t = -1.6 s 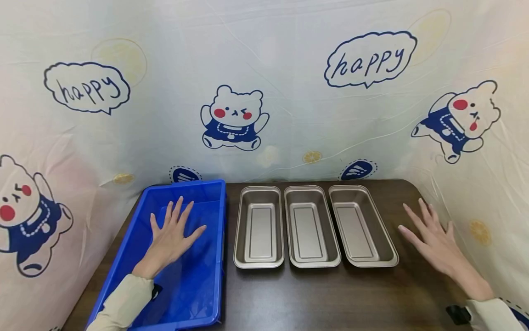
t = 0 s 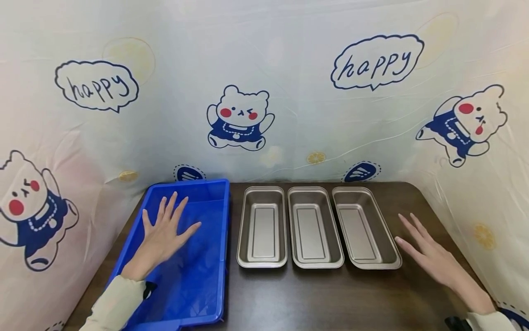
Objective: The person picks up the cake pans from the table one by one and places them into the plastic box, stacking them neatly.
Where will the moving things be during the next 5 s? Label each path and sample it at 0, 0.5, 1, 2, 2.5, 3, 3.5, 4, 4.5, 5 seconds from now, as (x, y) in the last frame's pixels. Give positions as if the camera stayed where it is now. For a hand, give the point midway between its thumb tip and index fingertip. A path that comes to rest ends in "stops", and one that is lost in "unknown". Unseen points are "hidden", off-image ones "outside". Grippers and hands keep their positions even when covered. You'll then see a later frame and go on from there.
metal loaf pan: (365, 227) (365, 227) (365, 227) (365, 228) (364, 227) (366, 225) (371, 220) (356, 208) (318, 197) (272, 195)
left hand: (184, 211) (176, 217) (170, 228) (142, 254) (128, 273) (124, 282) (124, 293) (126, 292) (130, 285) (131, 285)
right hand: (393, 227) (394, 235) (392, 240) (386, 248) (385, 249) (384, 248) (391, 247) (375, 235) (337, 222) (294, 219)

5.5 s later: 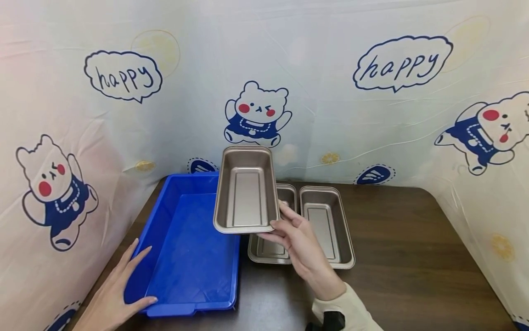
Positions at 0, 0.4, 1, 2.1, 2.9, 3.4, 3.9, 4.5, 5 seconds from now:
metal loaf pan: (246, 189) (218, 194) (198, 205) (194, 219) (199, 220) stops
right hand: (266, 212) (237, 214) (212, 223) (202, 238) (207, 246) (209, 250) (208, 250) (234, 236) (284, 230)

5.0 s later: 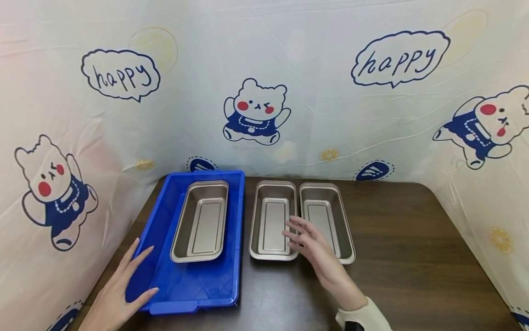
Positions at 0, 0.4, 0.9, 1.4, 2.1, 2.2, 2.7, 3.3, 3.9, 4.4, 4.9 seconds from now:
metal loaf pan: (326, 222) (326, 222) (326, 222) (326, 222) (326, 223) (326, 223) (326, 222) (329, 217) (314, 201) (281, 192) (242, 189)
right hand: (284, 227) (313, 228) (342, 234) (343, 237) (341, 244) (341, 244) (342, 242) (346, 238) (332, 222) (298, 212) (258, 209)

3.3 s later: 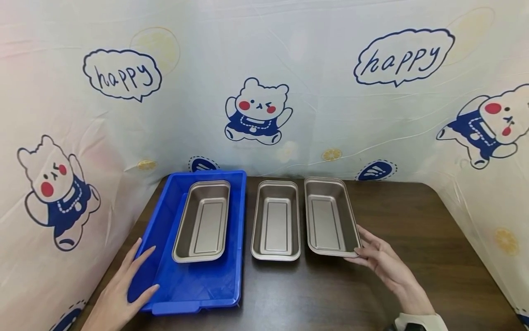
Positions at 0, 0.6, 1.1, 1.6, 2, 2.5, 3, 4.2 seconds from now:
metal loaf pan: (331, 217) (316, 201) (283, 192) (244, 189) (213, 198) (201, 204) (199, 209) (200, 216)
right hand: (349, 238) (334, 223) (300, 212) (260, 209) (230, 216) (216, 221) (209, 225) (211, 234)

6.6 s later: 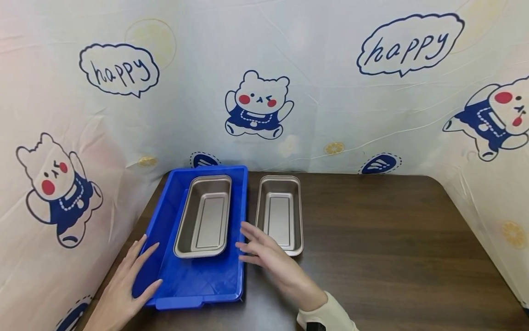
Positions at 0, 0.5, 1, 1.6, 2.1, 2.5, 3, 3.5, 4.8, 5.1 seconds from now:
right hand: (235, 235) (252, 226) (273, 225) (296, 220) (302, 219) (304, 221) (298, 226) (294, 233) stops

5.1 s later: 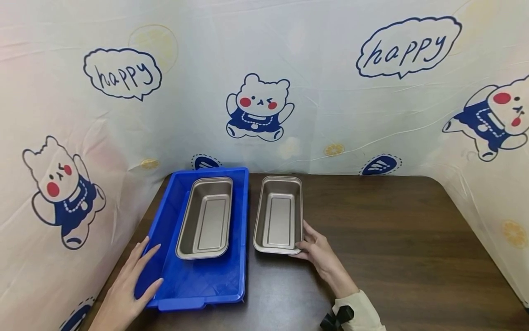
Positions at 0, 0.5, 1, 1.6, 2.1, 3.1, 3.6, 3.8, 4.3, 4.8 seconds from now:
metal loaf pan: (279, 214) (279, 213) (278, 207) (270, 198) (254, 195) (221, 189) (208, 196) (204, 199) (202, 203) (200, 210)
right hand: (292, 234) (293, 231) (294, 224) (287, 214) (271, 209) (237, 204) (223, 210) (220, 213) (216, 217) (215, 222)

